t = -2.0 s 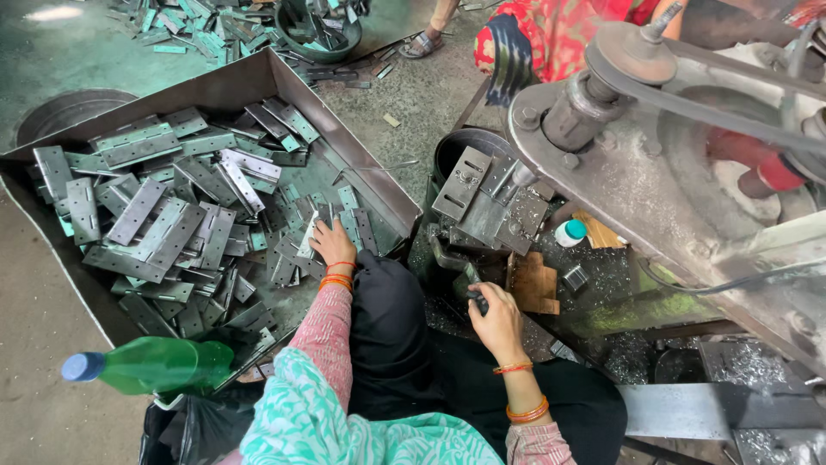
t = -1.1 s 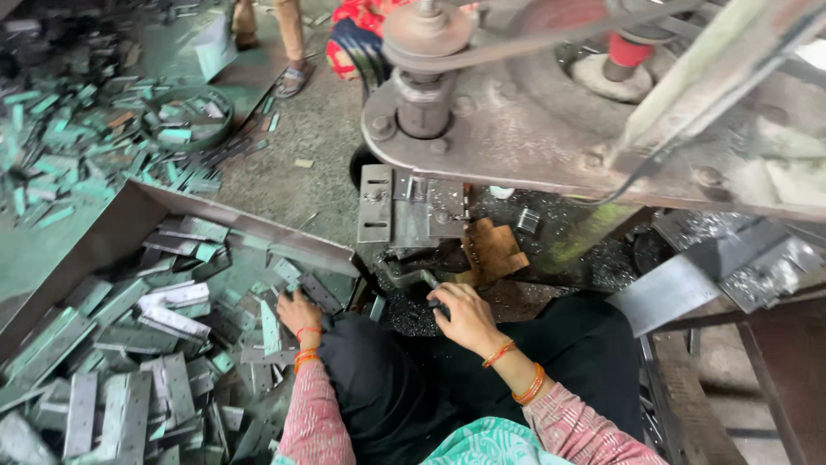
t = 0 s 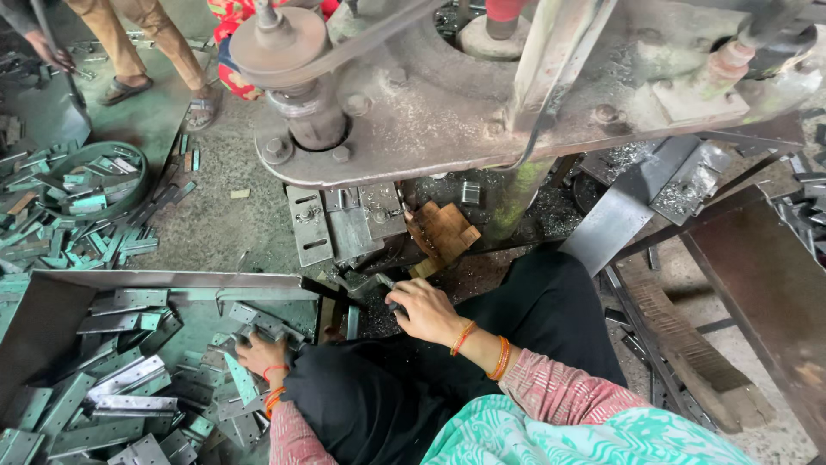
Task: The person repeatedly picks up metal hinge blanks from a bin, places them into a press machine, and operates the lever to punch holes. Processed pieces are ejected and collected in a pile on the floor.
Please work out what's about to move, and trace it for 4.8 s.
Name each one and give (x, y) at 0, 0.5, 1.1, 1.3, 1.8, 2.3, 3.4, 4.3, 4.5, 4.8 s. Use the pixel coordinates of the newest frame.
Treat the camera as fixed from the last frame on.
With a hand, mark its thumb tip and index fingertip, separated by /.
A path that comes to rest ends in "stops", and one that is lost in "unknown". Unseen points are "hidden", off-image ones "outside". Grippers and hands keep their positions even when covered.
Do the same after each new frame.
bent metal lever with black knob: (382, 280) (381, 280) (382, 279) (381, 280) (384, 280) (385, 284) (382, 286) (400, 297) (394, 290) (393, 294)
steel hinge with holes: hidden hidden hidden hidden (245, 336) (227, 309) (361, 239) (372, 232) (383, 246) (367, 227)
left hand: (281, 331)/(249, 321) (269, 327)/(227, 320) (281, 314)/(232, 312) (292, 313)/(251, 307) (280, 323)/(254, 312) (239, 312)/(211, 302) (363, 274)/(358, 258) (369, 259)/(363, 239) (366, 262)/(363, 247) (362, 254)/(362, 242)
right hand: (397, 314)/(391, 303) (398, 314)/(391, 304) (398, 314)/(393, 301) (397, 314)/(392, 303) (398, 314)/(392, 301) (397, 315)/(391, 303) (403, 332)/(393, 291) (421, 342)/(414, 298) (412, 331)/(407, 291) (412, 333)/(406, 294)

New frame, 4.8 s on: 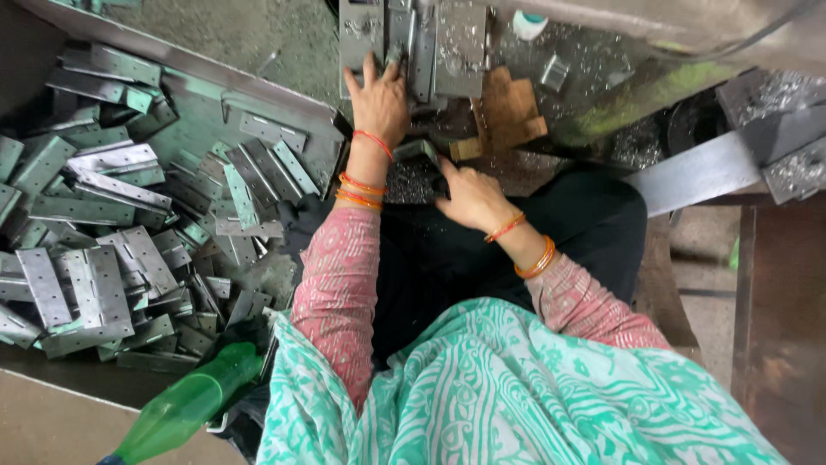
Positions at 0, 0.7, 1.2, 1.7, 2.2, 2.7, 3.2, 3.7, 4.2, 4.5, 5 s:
bent metal lever with black knob: (429, 151) (424, 151) (424, 157) (430, 169) (428, 164) (426, 153) (427, 155) (429, 154) (429, 154) (429, 154) (436, 173)
steel hinge with holes: (412, 54) (401, 34) (404, 20) (408, 10) outside (404, 6) (403, 56) (416, 95) (416, 75) (409, 62) (411, 51)
left hand: (397, 91)/(398, 75) (396, 71)/(392, 65) (402, 71)/(401, 54) (409, 72)/(405, 54) (402, 38)/(397, 26) (403, 65)/(397, 52) (404, 96)/(395, 97) (385, 98)/(384, 76) (380, 74)/(370, 35) (401, 102)/(397, 79) (401, 98)/(403, 72)
right hand: (441, 202)/(443, 155) (440, 204)/(439, 162) (441, 212)/(439, 181) (440, 224)/(437, 195) (436, 215)/(435, 188) (440, 202)/(440, 174) (441, 199)/(441, 172) (441, 151)/(451, 111) (443, 110)/(436, 90) (423, 133)/(419, 102) (443, 224)/(441, 197)

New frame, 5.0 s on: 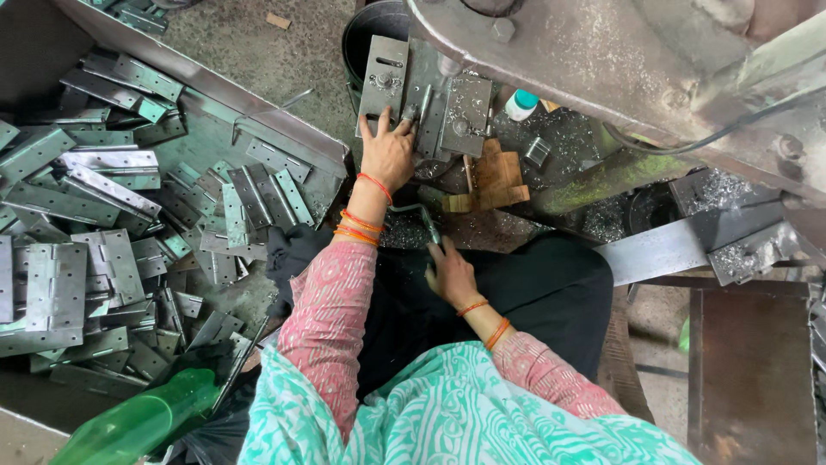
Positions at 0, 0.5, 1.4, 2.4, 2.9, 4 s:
bent metal lever with black knob: (427, 221) (425, 217) (428, 203) (405, 210) (398, 214) (414, 204)
steel hinge with holes: (423, 114) (421, 91) (428, 69) (415, 58) stops
steel hinge with holes: (284, 198) (284, 198) (284, 198) (284, 198) (277, 207) (399, 124)
left hand: (406, 150)/(411, 130) (409, 131)/(408, 119) (415, 116)/(412, 99) (297, 189)/(279, 170) (277, 239)/(252, 220) (361, 145)/(351, 108)
right hand: (427, 269)/(429, 243) (427, 263)/(429, 236) (432, 249)/(434, 223) (416, 240)/(419, 221) (411, 247)/(414, 227) (420, 242)/(422, 220)

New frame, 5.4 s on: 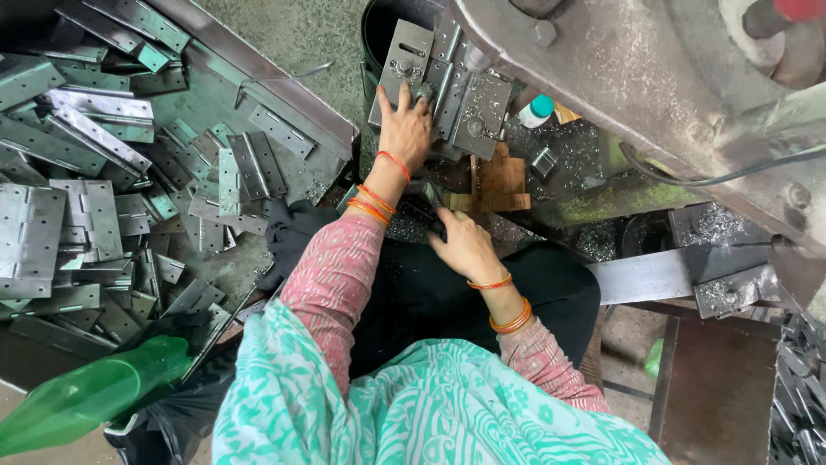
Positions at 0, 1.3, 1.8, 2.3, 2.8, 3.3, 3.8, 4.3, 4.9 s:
bent metal lever with black knob: (430, 195) (424, 193) (425, 213) (424, 199) stops
steel hinge with holes: (443, 94) (446, 68) (451, 60) (429, 116) (441, 131) (465, 132) (426, 120) (438, 110) (438, 110)
left hand: (426, 125)/(422, 115) (429, 106)/(428, 88) (431, 94)/(434, 74) (412, 159)/(410, 148) (419, 141)/(424, 120) (414, 114)/(415, 92) (398, 86)/(409, 83) (451, 152)/(459, 148) (450, 161)/(463, 153)
right hand: (433, 242)/(439, 216) (431, 238)/(436, 212) (420, 261)/(425, 233) (427, 243)/(427, 219) (429, 221)/(438, 200) (481, 158)/(489, 143) (428, 169)/(429, 142) (476, 153)/(471, 147) (485, 155)/(476, 145)

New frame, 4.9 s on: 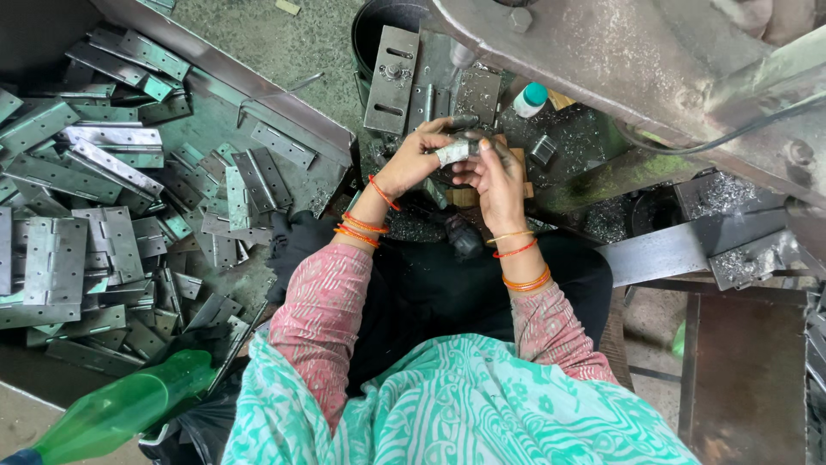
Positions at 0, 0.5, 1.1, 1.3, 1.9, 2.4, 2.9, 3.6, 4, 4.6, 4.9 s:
bent metal lever with black knob: (434, 192) (434, 192) (431, 189) (431, 190) (430, 197) (426, 209) (425, 218) (430, 212) (413, 207) (406, 206) (406, 205)
steel hinge with holes: (430, 106) (430, 106) (429, 112) (430, 105) (429, 95) (427, 81) (433, 68) (441, 55) (423, 60) stops
left hand: (448, 157)/(461, 147) (457, 147)/(469, 150) (422, 154)/(417, 146) (417, 149)/(414, 141) (415, 139)/(413, 134) (416, 124)/(413, 121) (419, 117)/(416, 110) (427, 98)/(421, 86) (346, 111)/(348, 98) (236, 237)/(219, 223) (241, 228)/(206, 214)
right hand: (481, 147)/(470, 138) (472, 154)/(470, 138) (434, 219)/(441, 189) (434, 227)/(443, 194) (434, 242)/(442, 206) (426, 255)/(429, 226) (422, 264)/(422, 237) (427, 257)/(429, 232) (421, 248)/(422, 226) (409, 248)/(411, 226) (410, 247)/(412, 225)

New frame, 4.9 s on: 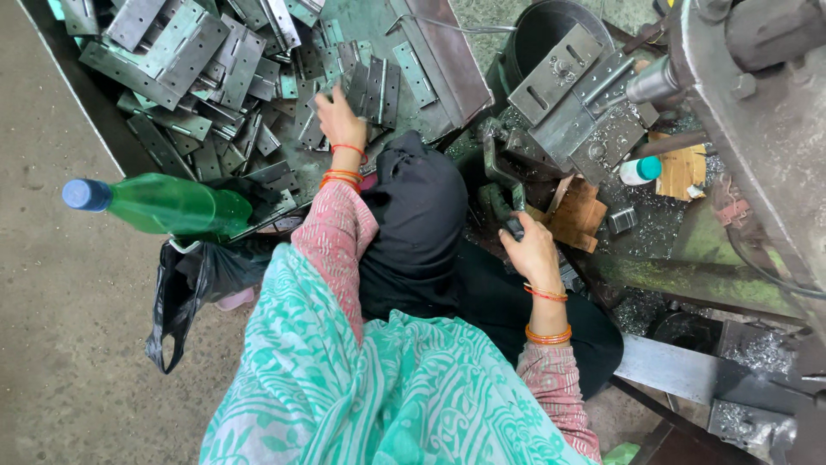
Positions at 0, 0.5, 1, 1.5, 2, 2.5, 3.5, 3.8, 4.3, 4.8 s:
steel hinge with holes: (381, 92) (397, 61) (530, 93) (556, 125) (559, 132) (560, 130) (572, 110) (585, 103) stops
left hand: (355, 119)/(338, 86) (408, 87)/(392, 53) (542, 159)/(566, 140) (537, 169)/(564, 167) (542, 154)/(551, 138) (540, 151)/(552, 140) (562, 132)/(558, 129) (571, 126)/(569, 122) (561, 131)/(566, 124) (557, 138)/(565, 131)
right hand: (501, 231)/(512, 214) (509, 234)/(521, 217) (511, 239)/(525, 221) (509, 239)/(524, 220) (508, 239)/(525, 221) (489, 251)/(507, 231) (505, 233)/(520, 218) (499, 240)/(513, 224) (503, 238)/(518, 220) (511, 232)/(524, 217)

